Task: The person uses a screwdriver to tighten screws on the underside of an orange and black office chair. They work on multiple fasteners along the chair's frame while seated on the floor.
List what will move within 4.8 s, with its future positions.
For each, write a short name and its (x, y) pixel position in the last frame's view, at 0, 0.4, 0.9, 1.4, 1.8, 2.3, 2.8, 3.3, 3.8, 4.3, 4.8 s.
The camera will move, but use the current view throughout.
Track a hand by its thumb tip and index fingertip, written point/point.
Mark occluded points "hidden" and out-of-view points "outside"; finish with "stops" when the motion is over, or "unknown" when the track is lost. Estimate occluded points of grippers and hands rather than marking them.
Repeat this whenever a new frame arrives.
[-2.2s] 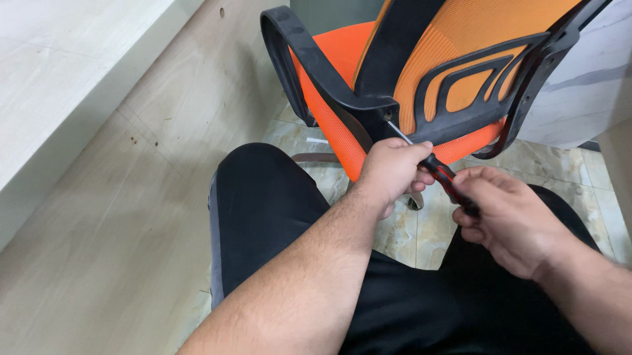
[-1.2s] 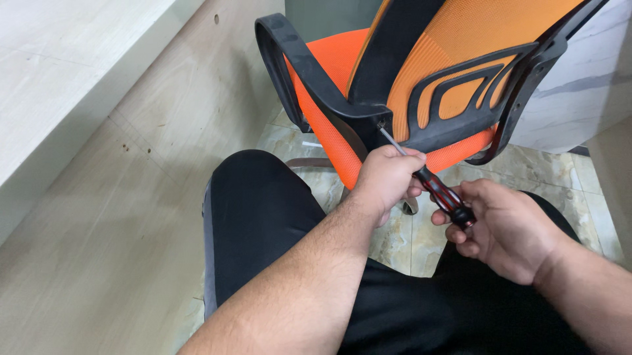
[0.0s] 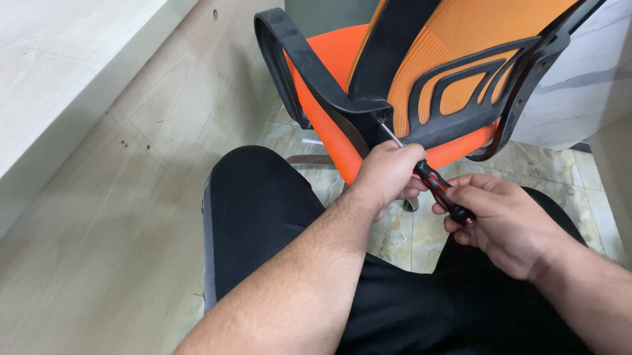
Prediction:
red and black screwdriver: (426, 173) (428, 169) (423, 171) (427, 169) (434, 167) (437, 172) (441, 170) (447, 168) (438, 161) stops
left hand: (421, 153)/(420, 160) (425, 148)/(428, 152) (422, 149)/(425, 144) (424, 141)/(423, 152) (433, 144)/(426, 162) (440, 154)/(442, 163) (443, 154)/(441, 170) (448, 159)/(442, 174) (458, 159)/(448, 176) (460, 155)/(453, 173) (453, 151)/(451, 170)
right hand: (457, 193)/(451, 195) (456, 182)/(443, 191) (457, 185)/(440, 198) (450, 184)/(432, 197) (464, 183)/(453, 193) (460, 175)/(444, 188) (462, 182)/(449, 184) (469, 182)/(459, 184) (469, 178)/(458, 180) (476, 166)/(470, 181) (462, 174)/(461, 173)

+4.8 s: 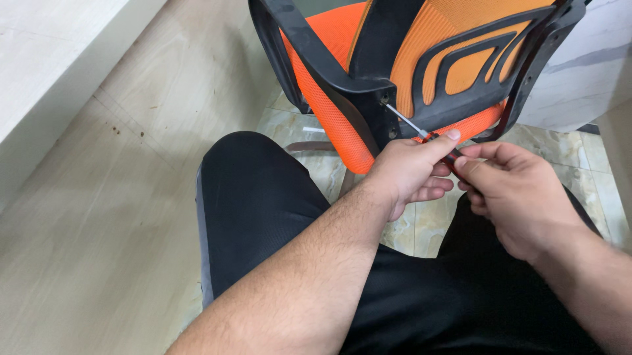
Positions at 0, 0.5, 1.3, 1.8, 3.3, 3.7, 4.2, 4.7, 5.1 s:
red and black screwdriver: (436, 144) (440, 154) (431, 155) (428, 158) (427, 158) (429, 152) (429, 152) (431, 152) (433, 148)
left hand: (452, 136)/(450, 156) (442, 140)/(439, 159) (435, 140)/(436, 157) (428, 144)/(432, 156) (433, 145)/(428, 163) (433, 144)/(426, 164) (435, 142)/(430, 163) (435, 135)/(429, 158) (428, 128)/(421, 160)
right hand: (461, 161)/(460, 159) (457, 170)/(460, 167) (460, 164)/(446, 174) (451, 168)/(438, 175) (447, 177)/(446, 168) (454, 174)/(451, 177) (443, 183)/(453, 173) (444, 171)/(439, 165) (469, 152)/(444, 171)

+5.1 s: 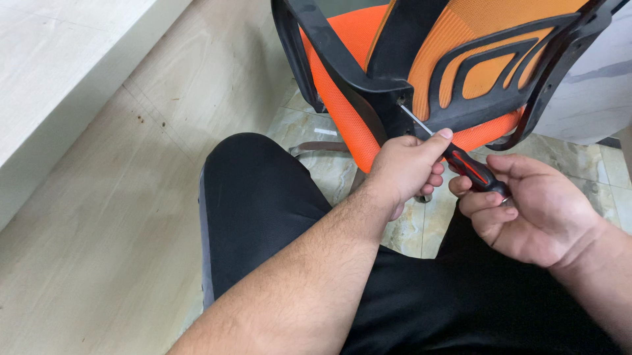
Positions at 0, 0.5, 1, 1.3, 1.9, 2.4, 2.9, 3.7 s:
red and black screwdriver: (451, 152) (453, 154) (451, 153) (451, 152) (454, 161) (455, 177) (460, 172) (450, 167)
left hand: (448, 131)/(438, 163) (456, 135)/(445, 163) (452, 134)/(450, 156) (454, 141)/(446, 157) (455, 148)/(452, 165) (456, 166)/(457, 183) (461, 158)/(462, 174) (397, 125)/(381, 138)
right hand: (489, 157)/(462, 176) (489, 167)/(469, 182) (484, 156)/(454, 172) (463, 182)/(468, 165) (475, 167)/(454, 180) (480, 179)/(463, 194) (470, 187)/(477, 179) (470, 183)/(467, 181)

